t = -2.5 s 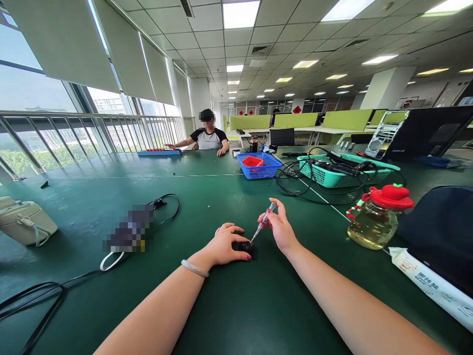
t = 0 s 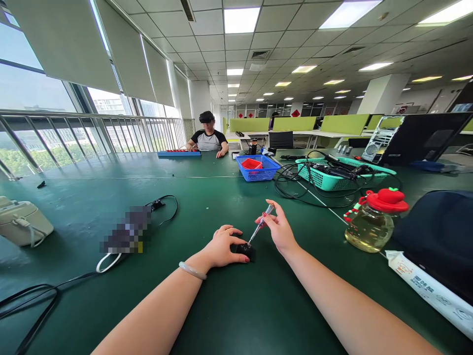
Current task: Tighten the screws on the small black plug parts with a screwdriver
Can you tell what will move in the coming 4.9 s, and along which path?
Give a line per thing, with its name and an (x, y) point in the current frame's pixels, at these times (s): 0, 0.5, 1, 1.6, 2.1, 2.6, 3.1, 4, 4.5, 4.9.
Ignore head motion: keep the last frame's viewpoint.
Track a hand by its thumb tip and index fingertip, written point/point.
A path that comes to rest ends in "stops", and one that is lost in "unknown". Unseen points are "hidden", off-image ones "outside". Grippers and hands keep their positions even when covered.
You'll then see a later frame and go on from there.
clear-handled screwdriver: (261, 223) (259, 223) (259, 224) (258, 227) (258, 226) (259, 225) (261, 223) (265, 220) (256, 227) (254, 233)
left hand: (249, 263)/(249, 246) (249, 263)/(248, 246) (248, 263)/(249, 246) (248, 263)/(249, 246) (248, 263)/(248, 246) (248, 262)/(249, 245) (246, 253)/(245, 237) stops
right hand: (263, 211)/(265, 201) (256, 216)/(260, 205) (259, 214)/(262, 208) (256, 218)/(261, 210) (258, 216)/(261, 208) (261, 213)/(265, 208) (262, 220)/(266, 206) (267, 211)/(273, 203) (257, 225)/(255, 214) (252, 236)/(244, 227)

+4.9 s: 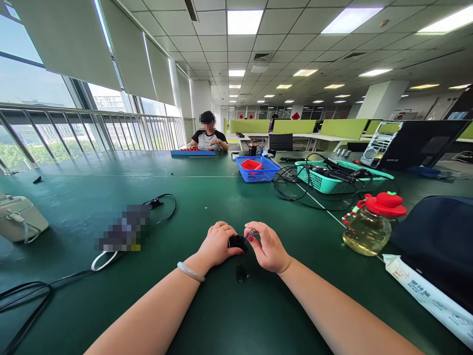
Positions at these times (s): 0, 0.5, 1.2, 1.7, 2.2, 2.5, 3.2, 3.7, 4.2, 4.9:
clear-handled screwdriver: (252, 234) (249, 227) (238, 241) (251, 227) (248, 226) (266, 216) (260, 226) (255, 232) (252, 241) (259, 238)
black plug housing: (237, 243) (236, 243) (234, 243) (236, 243) (237, 238) (237, 240) (238, 241) (238, 241) (243, 259) (244, 268)
left hand: (242, 254)/(239, 238) (242, 254)/(238, 239) (237, 246)/(233, 242) (242, 253)/(237, 240) (242, 240)/(242, 231) (233, 230)/(239, 219) (230, 232)/(226, 232) (239, 239)/(241, 225) (257, 279)/(248, 237) (248, 276)/(251, 265)
right hand: (250, 237)/(243, 227) (248, 230)/(244, 219) (236, 242)/(231, 236) (250, 229)/(250, 216) (247, 229)/(244, 216) (269, 213)/(275, 201) (260, 217)/(262, 208) (254, 221)/(255, 214) (251, 227)/(250, 219) (260, 226)/(258, 217)

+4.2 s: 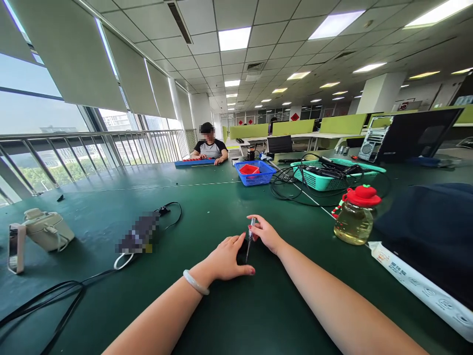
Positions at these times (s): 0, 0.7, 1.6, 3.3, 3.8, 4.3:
left hand: (254, 269)/(246, 235) (246, 267)/(249, 258) (143, 286)/(151, 263) unknown

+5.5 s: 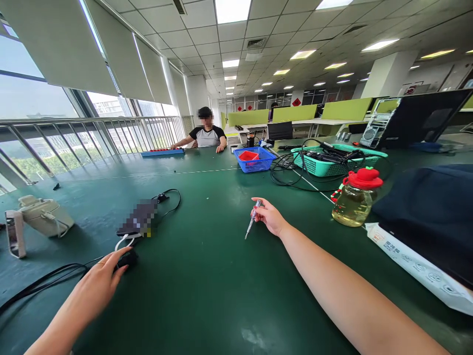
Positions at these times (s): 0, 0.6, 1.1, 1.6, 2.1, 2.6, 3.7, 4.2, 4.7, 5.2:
clear-handled screwdriver: (252, 219) (252, 218) (256, 217) (265, 213) (262, 216) (253, 237) (249, 240) (249, 239) (246, 250) (248, 244)
black plug housing: (128, 259) (128, 262) (237, 226) (240, 225) (238, 223) stops
left hand: (126, 262)/(129, 249) (132, 261)/(135, 253) (239, 232)/(238, 225) (242, 229)/(244, 215) (242, 227)/(240, 220) stops
right hand: (253, 208)/(252, 200) (253, 208)/(252, 200) (257, 206)/(256, 201) (265, 200)/(268, 204) (271, 194)/(262, 212) (239, 236)/(249, 243) (236, 240)/(246, 242) (237, 237)/(246, 241) (235, 248)/(244, 248) (238, 236)/(244, 242)

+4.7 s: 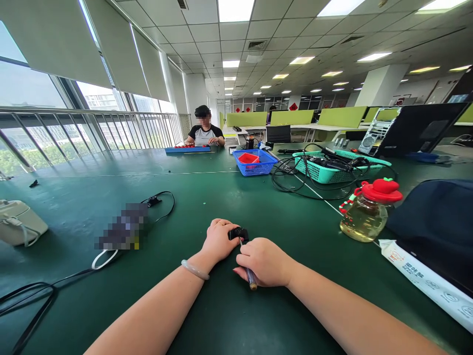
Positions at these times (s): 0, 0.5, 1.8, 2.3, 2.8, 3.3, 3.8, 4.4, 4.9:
clear-handled screwdriver: (248, 269) (252, 263) (253, 260) (250, 265) (260, 242) (265, 235) (267, 229) (268, 231) (265, 237)
right hand: (236, 267)/(246, 266) (240, 254)/(247, 260) (242, 253)/(247, 260) (239, 260)/(247, 263) (248, 236)/(257, 250) (256, 223)/(262, 241) (258, 217)/(263, 234) (260, 217)/(264, 236) (254, 226)/(263, 243)

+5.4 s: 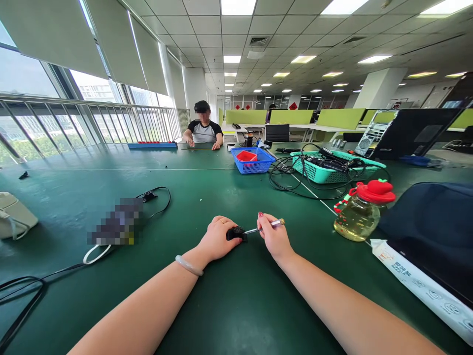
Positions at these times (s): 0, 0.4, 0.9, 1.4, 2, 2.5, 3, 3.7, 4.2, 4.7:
black pronged plug insert: hidden hidden hidden hidden hidden hidden hidden (238, 224) (249, 217) (249, 217)
right hand: (259, 212)/(262, 230) (267, 206)/(268, 225) (267, 205)/(269, 225) (267, 208)/(268, 228) (256, 218)/(256, 239) (251, 222)/(254, 243) (251, 225)/(254, 244) (252, 221)/(254, 239) (263, 209)/(260, 227) (259, 216)/(262, 225)

